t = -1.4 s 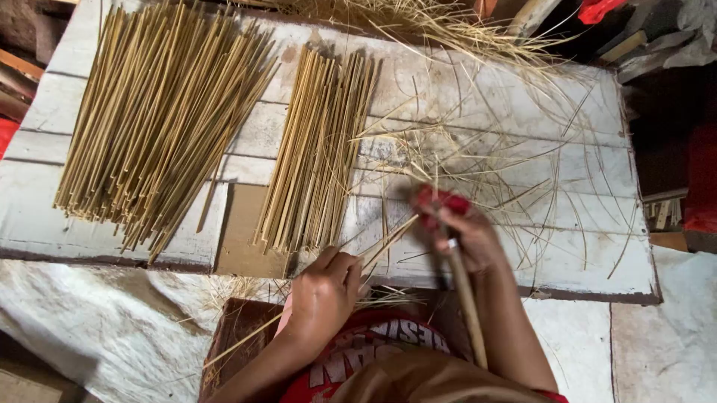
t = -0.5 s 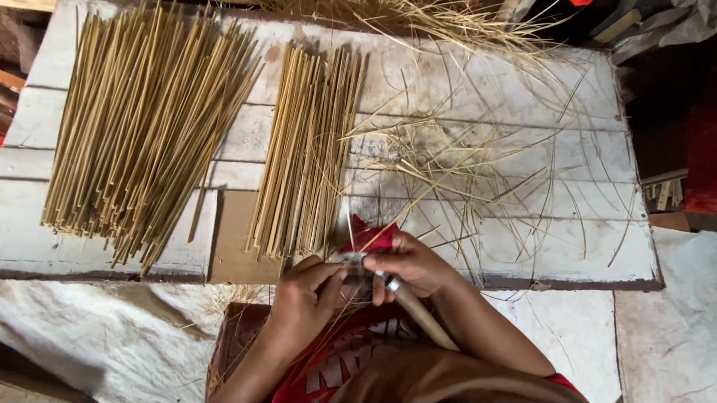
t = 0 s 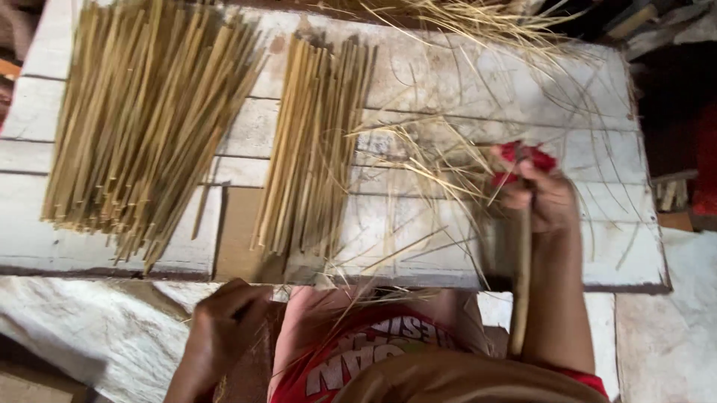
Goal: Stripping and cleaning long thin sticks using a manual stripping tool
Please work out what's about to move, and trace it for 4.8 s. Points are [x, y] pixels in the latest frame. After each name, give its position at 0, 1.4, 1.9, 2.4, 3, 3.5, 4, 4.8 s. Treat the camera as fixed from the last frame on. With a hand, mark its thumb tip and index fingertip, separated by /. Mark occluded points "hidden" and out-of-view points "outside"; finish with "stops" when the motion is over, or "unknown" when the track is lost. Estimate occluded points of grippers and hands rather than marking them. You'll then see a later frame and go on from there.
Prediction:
wooden-handled knife: [522, 252] [541, 280] [514, 288] [489, 278] [520, 255] [503, 245] [410, 297] [477, 252]
thin bamboo stick: hidden hidden hidden [408, 237] [400, 215] [381, 224] [379, 210] [381, 235]
loose pile of bamboo shavings: [439, 163] [485, 141] [516, 159] stops
left hand: [267, 299]/[271, 298] [500, 191]/[495, 157] [308, 176]/[310, 175] [372, 274]/[370, 252] [347, 283]/[349, 261] [330, 287]/[340, 280] [338, 265]/[340, 259] [338, 297]/[345, 285]
right hand: [524, 169]/[495, 152] [561, 213]/[560, 223] [508, 226]/[504, 215] [474, 202]/[447, 193] [506, 153]/[487, 145] [475, 146]/[461, 121] [361, 253]/[344, 220] [440, 180]/[425, 149]

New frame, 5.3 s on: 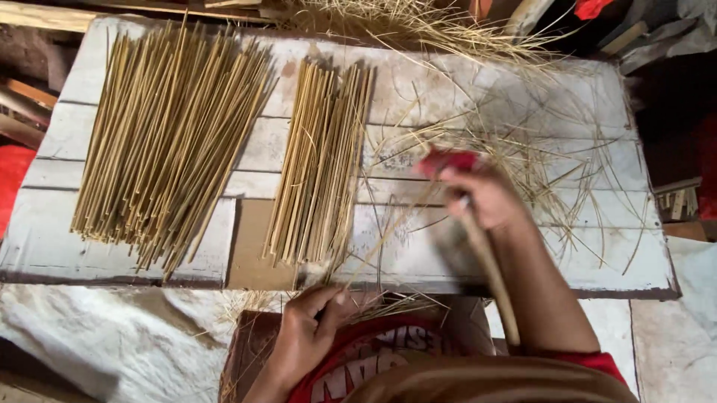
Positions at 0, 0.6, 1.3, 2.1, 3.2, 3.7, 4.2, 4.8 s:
wooden-handled knife: [483, 249] [502, 245] [406, 313] [472, 288] [425, 308] [463, 298] [428, 316] [486, 295]
thin bamboo stick: [385, 238] [383, 236] [358, 279] [372, 255] [356, 287] [358, 299] [347, 309] [305, 228]
left hand: [345, 298]/[354, 293] [345, 302]/[354, 294] [351, 294]/[366, 296] [340, 296]/[346, 285] [351, 281]/[362, 273] [371, 291]/[377, 296] [375, 295]/[384, 287] [297, 221]/[310, 220]
right hand: [443, 174]/[427, 170] [475, 155]/[451, 142] [362, 288]/[350, 293] [430, 207]/[429, 207] [386, 270]/[366, 231] [424, 233]/[400, 211] [388, 280]/[379, 283] [466, 234]/[455, 214]

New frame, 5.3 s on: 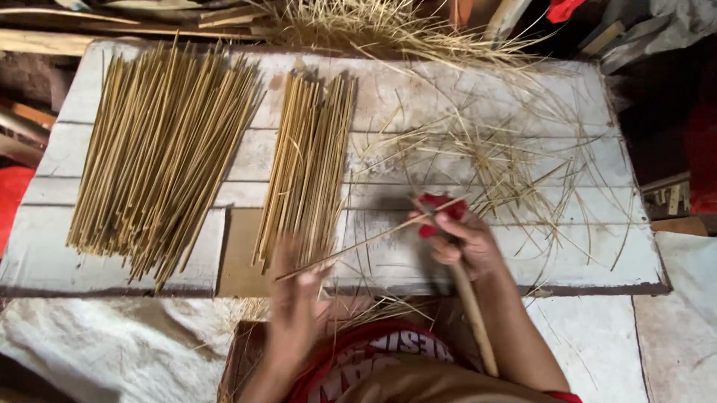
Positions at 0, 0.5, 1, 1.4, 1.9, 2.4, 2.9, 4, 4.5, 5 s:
wooden-handled knife: [464, 289] [468, 291] [454, 290] [477, 263] [455, 278] [472, 269] [405, 313] [452, 279] [469, 265] [447, 276]
thin bamboo stick: [370, 240] [389, 249] [374, 256] [360, 267] [361, 266] [359, 266] [357, 279] [350, 279] [349, 278] [342, 275]
left hand: [309, 278]/[280, 237] [360, 284]/[353, 263] [354, 280]/[358, 276] [340, 294]/[348, 288] [344, 293]/[349, 296] [344, 295]/[349, 275] [349, 293]/[360, 281] [336, 296]/[339, 292] [334, 293]/[336, 295] [335, 281]/[335, 285]
right hand: [438, 223]/[418, 203] [439, 225]/[418, 225] [422, 228]/[403, 213] [453, 186]/[430, 174] [423, 207]/[405, 176] [440, 198]/[429, 177] [367, 275]/[364, 278] [411, 219]/[394, 196] [437, 191]/[421, 175] [417, 210]/[399, 192]

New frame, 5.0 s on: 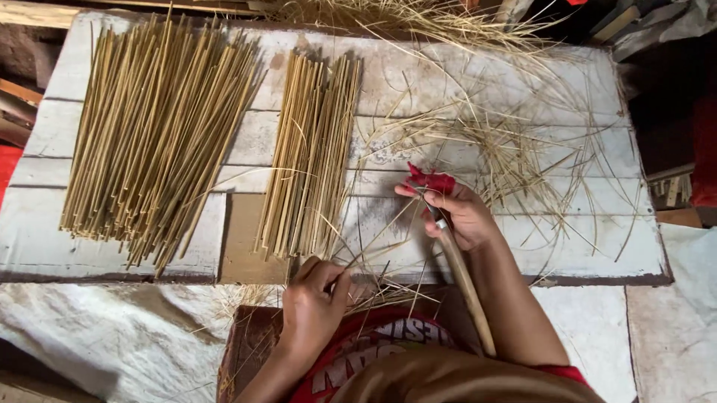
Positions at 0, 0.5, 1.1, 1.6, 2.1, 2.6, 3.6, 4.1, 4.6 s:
wooden-handled knife: [457, 266] [415, 287] [442, 277] [412, 301] [487, 277] [497, 277] [472, 275] [452, 281] [386, 289]
thin bamboo stick: [350, 264] [346, 264] [315, 305] [315, 310] [322, 223] [427, 215] [377, 256] [357, 267] [331, 269]
left hand: [343, 270]/[343, 274] [336, 263]/[336, 265] [343, 274]/[347, 270] [351, 272]/[353, 260] [305, 213]/[314, 215] [351, 274]/[340, 224] [342, 292]/[350, 304] [335, 288]/[342, 304] [335, 268]/[339, 261]
right hand: [428, 199]/[409, 180] [374, 246]/[364, 244] [406, 213]/[390, 195] [372, 263]/[362, 261] [528, 182]/[447, 185] [474, 207]/[456, 187] [428, 210]/[410, 185] [407, 222]/[389, 203] [348, 259]/[345, 267]

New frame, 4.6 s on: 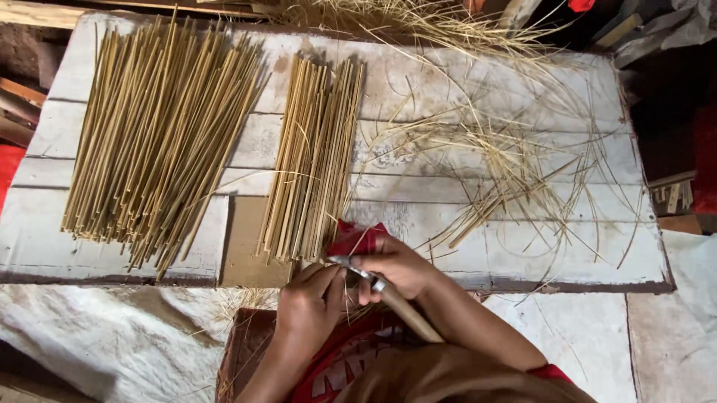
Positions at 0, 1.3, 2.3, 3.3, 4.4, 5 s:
wooden-handled knife: [390, 294] [380, 251] [469, 279] [453, 291] [460, 285] [415, 315]
thin bamboo stick: hidden hidden hidden [393, 229] [388, 232] [389, 242]
left hand: [338, 273]/[342, 266] [162, 221]/[145, 214] [310, 200]/[305, 205] [347, 283]/[350, 276] [348, 284]/[353, 278] [363, 289]/[372, 287]
right hand: [351, 264]/[348, 273] [331, 191]/[322, 183] [451, 220]/[442, 207] [400, 221]/[383, 202] [417, 220]/[406, 204] [374, 280]/[372, 286]

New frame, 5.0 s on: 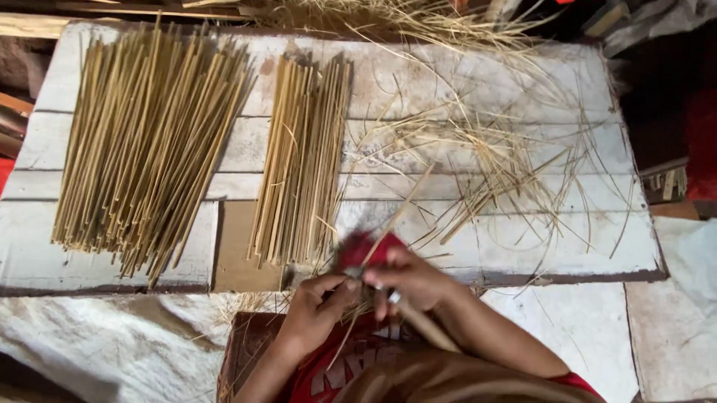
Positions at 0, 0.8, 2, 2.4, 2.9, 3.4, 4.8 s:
wooden-handled knife: [408, 312] [404, 301] [510, 262] [465, 280] [432, 292] [498, 261] [463, 273]
thin bamboo stick: [379, 241] [383, 233] [389, 241] [385, 234] [382, 232] [373, 237] [366, 248]
left hand: [354, 288]/[363, 286] [353, 278]/[359, 274] [338, 288]/[336, 287] [340, 274]/[341, 273] [342, 266]/[341, 262] [334, 288]/[338, 281] [334, 284]/[338, 275]
right hand: [366, 278]/[364, 285] [362, 263]/[365, 266] [480, 169]/[465, 153] [411, 207]/[401, 184] [390, 238]/[365, 206] [487, 173]/[481, 144] [430, 192]/[411, 185]

